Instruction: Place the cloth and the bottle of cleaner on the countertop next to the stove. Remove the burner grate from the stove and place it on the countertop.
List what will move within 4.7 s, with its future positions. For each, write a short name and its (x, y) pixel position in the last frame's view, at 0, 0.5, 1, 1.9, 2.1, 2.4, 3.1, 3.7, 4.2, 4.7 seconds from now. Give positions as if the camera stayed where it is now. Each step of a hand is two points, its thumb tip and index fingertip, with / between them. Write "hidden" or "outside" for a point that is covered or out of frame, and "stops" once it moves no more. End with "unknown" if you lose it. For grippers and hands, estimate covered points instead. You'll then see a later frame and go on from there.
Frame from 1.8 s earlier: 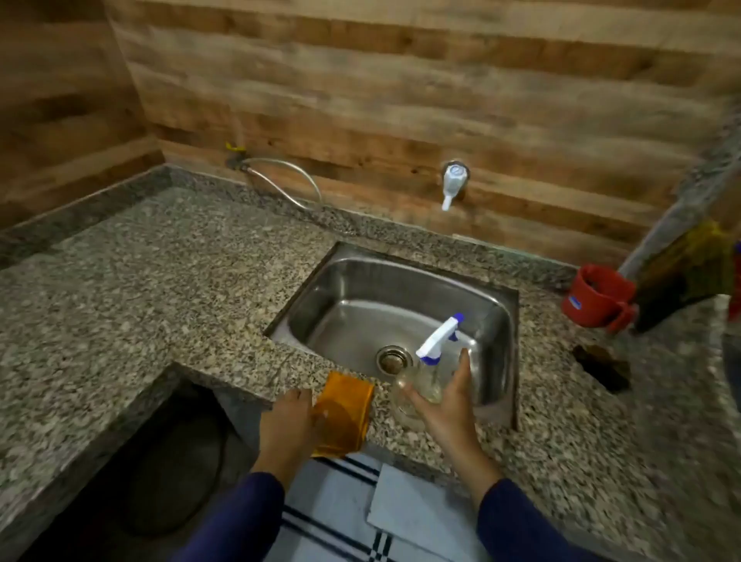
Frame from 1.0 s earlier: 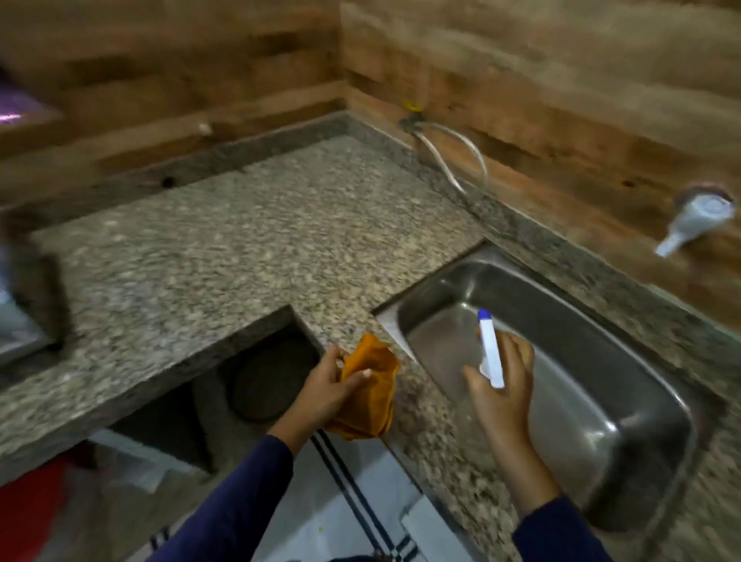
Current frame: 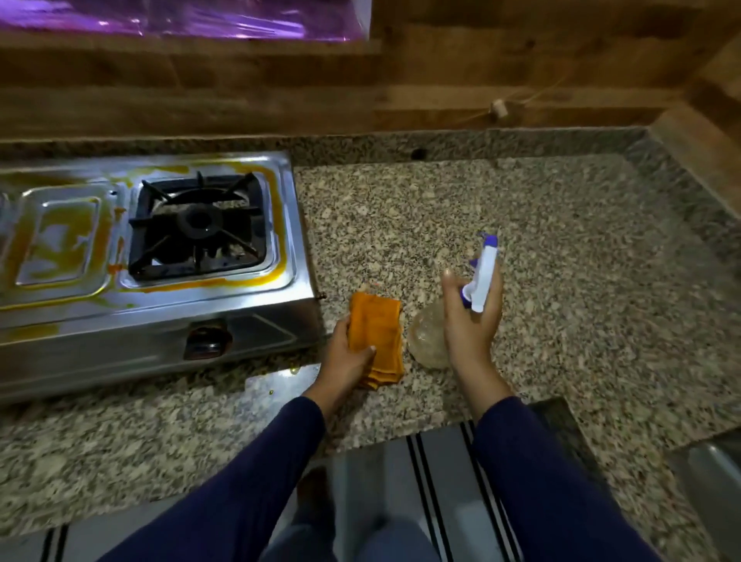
orange cloth: (376, 337) (371, 340) (364, 328) stops
black square burner grate: (198, 225) (198, 225) (198, 225) (201, 222) (183, 216) (140, 191) outside outside outside outside
left hand: (375, 348)/(359, 318) (368, 389)/(363, 347) (297, 383)/(299, 348) outside outside outside outside outside outside outside
right hand: (451, 274)/(474, 258) (429, 318)/(453, 308) (399, 352)/(426, 337) (239, 236)/(247, 240) (226, 222)/(235, 227) (188, 208)/(197, 208) outside outside outside outside

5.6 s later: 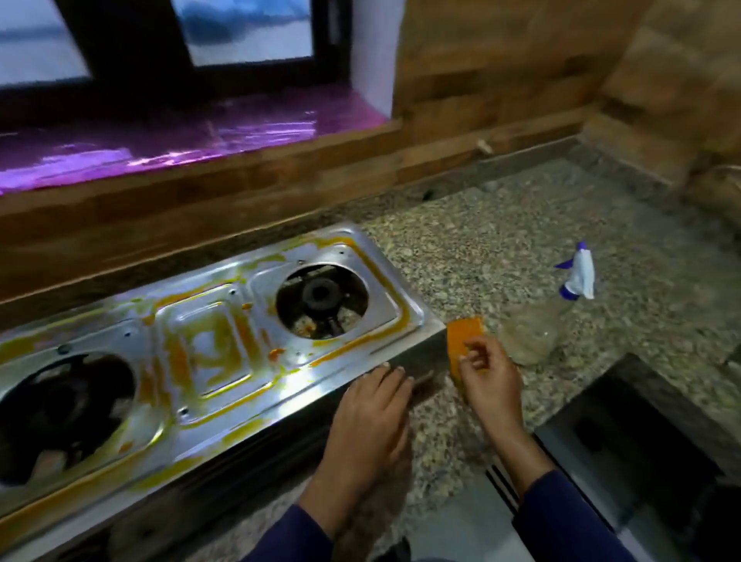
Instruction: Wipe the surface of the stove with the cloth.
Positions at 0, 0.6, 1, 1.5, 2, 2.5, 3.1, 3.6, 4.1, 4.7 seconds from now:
orange cloth: (464, 345) (473, 341) (401, 314) (292, 362) (395, 334) (363, 262) (244, 272) (251, 341) (204, 305) (188, 404)
left hand: (403, 418)/(407, 383) (401, 420)/(406, 380) (365, 426)/(356, 383) (324, 442)/(323, 406) (345, 386)/(345, 359) (368, 370)/(348, 342) (363, 369)/(346, 340) (328, 421)/(311, 388) (316, 458)/(302, 423) outside/(84, 544)
right hand: (463, 356)/(464, 344) (470, 334)/(471, 328) (391, 307)/(389, 278) (288, 380)/(272, 347) (384, 334)/(375, 301) (348, 257)/(348, 235) (226, 273)/(212, 252) (244, 348)/(209, 337) (174, 310)/(185, 278) (187, 414)/(146, 400)

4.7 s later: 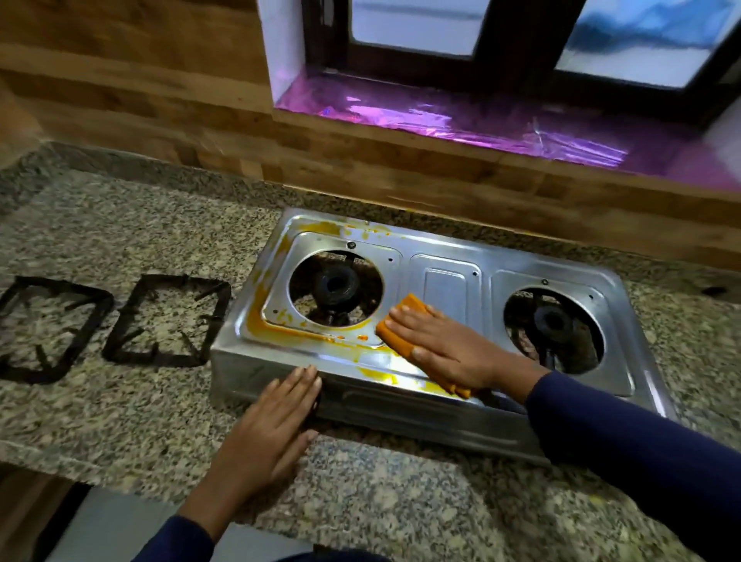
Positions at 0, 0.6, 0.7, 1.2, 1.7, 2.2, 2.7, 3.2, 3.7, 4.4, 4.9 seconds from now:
orange cloth: (417, 338) (348, 339) (346, 342) (334, 345) (323, 349) (257, 307) (287, 248) (353, 228) (371, 233) (250, 294) (362, 344)
left hand: (314, 425)/(314, 379) (292, 375)/(295, 332) (298, 359)/(302, 319) (392, 354)/(383, 326) (345, 346)/(352, 320) (284, 310)/(289, 277) (308, 252)/(315, 228) (381, 234)/(382, 214) (399, 232)/(399, 213) (274, 303)/(281, 271) (390, 350)/(398, 308)
right hand: (413, 345)/(391, 315) (315, 328)/(338, 300) (319, 322)/(337, 300) (424, 312)/(425, 287) (414, 318)/(413, 293) (421, 315)/(432, 293) (421, 318)/(434, 299) (424, 317)/(436, 301) (430, 317)/(437, 306) (425, 317)/(424, 308) (417, 331)/(408, 319)

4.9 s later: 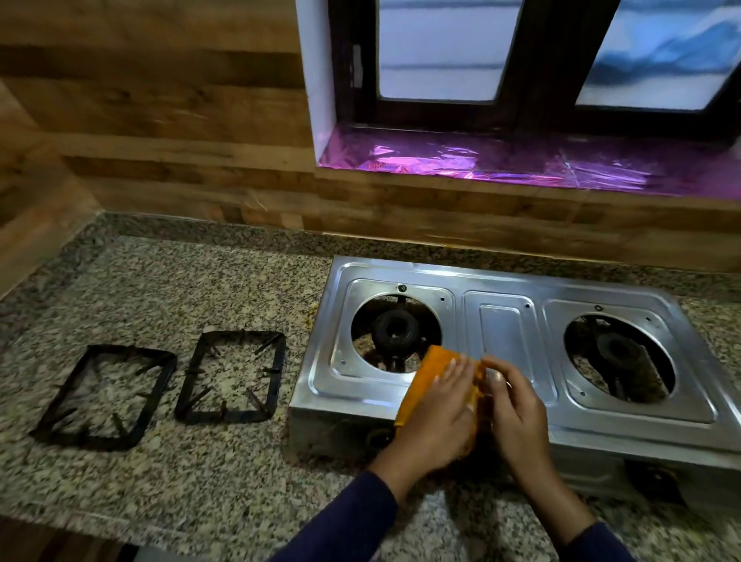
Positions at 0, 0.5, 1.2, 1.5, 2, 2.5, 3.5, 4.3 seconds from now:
orange cloth: (438, 390) (386, 384) (350, 393) (542, 403) (350, 370) (476, 394) (450, 276) (332, 372)
left hand: (467, 395)/(468, 351) (255, 393)/(253, 358) (294, 362)/(299, 338) (334, 372)/(334, 343) (314, 356)/(302, 322) (359, 358)/(342, 326) (357, 361)/(344, 329) (293, 314)/(317, 322)
right hand: (493, 374)/(480, 362) (337, 386)/(359, 346) (336, 426)/(322, 375) (515, 402)/(532, 368) (323, 371)/(326, 335) (458, 403)/(454, 359) (436, 275)/(439, 255) (287, 394)/(293, 361)

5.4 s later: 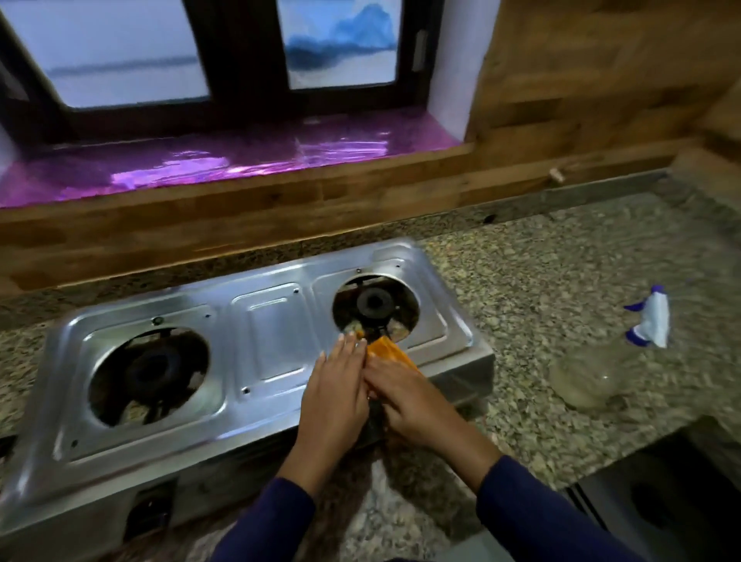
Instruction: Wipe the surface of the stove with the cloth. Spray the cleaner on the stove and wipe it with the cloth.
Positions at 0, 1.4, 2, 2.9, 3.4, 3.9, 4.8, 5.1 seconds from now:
orange cloth: (389, 359) (528, 413) stops
clear spray bottle with white and blue nozzle: (604, 362) (576, 382) (375, 475) (260, 509) (335, 513) (365, 551) (508, 464) (486, 419)
left hand: (362, 374)/(364, 345) (443, 383)/(436, 343) (196, 472)/(190, 431) (52, 476)/(42, 436) (50, 478)/(44, 437) (172, 454)/(168, 416) (351, 356)/(332, 326) (347, 356)/(322, 329)
right hand: (373, 390)/(352, 366) (605, 333)/(604, 310) (284, 458)/(275, 458) (144, 461)/(142, 471) (256, 471)/(249, 463) (274, 515)/(261, 511) (500, 404)/(494, 389) (474, 355)/(469, 339)

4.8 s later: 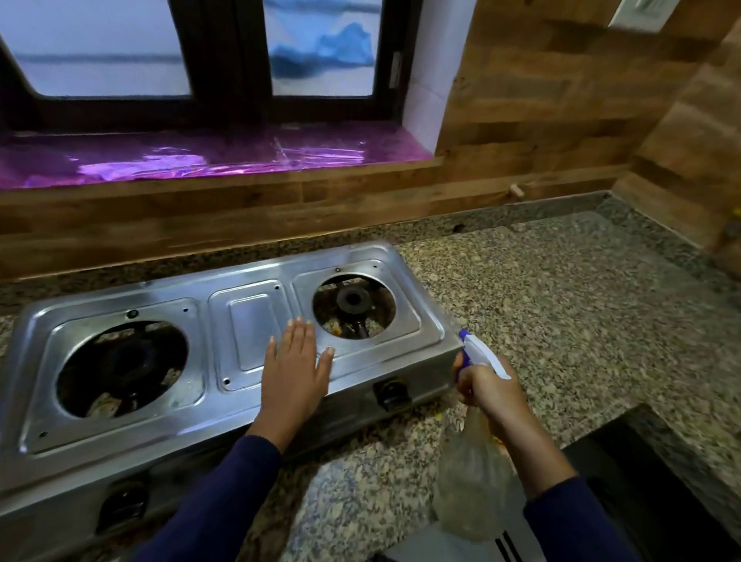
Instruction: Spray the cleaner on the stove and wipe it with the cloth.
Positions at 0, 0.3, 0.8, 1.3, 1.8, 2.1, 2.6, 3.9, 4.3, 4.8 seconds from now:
orange cloth: (490, 405) (490, 405) (490, 405) (490, 405) (490, 405) (490, 405) (486, 377) (264, 361) (413, 332) (372, 260)
clear spray bottle with white and blue nozzle: (472, 450) (457, 406) (421, 432) (512, 438) (562, 358) (558, 360) (558, 360) (558, 360) (558, 360) hidden
left hand: (328, 349)/(308, 322) (325, 349)/(299, 324) (293, 371)/(255, 356) (381, 355)/(353, 334) (431, 349)/(415, 323) (428, 351)/(414, 325) (408, 371)/(395, 340) (277, 371)/(258, 344) (307, 339)/(288, 314) (301, 341)/(285, 316)
right hand: (465, 389)/(461, 376) (443, 345)/(438, 331) (377, 387)/(370, 380) (487, 389)/(473, 380) (561, 322)/(565, 309) (562, 333)/(609, 331) (484, 383)/(485, 389) (252, 399)/(237, 350) (402, 328)/(406, 301) (361, 257)/(367, 238)

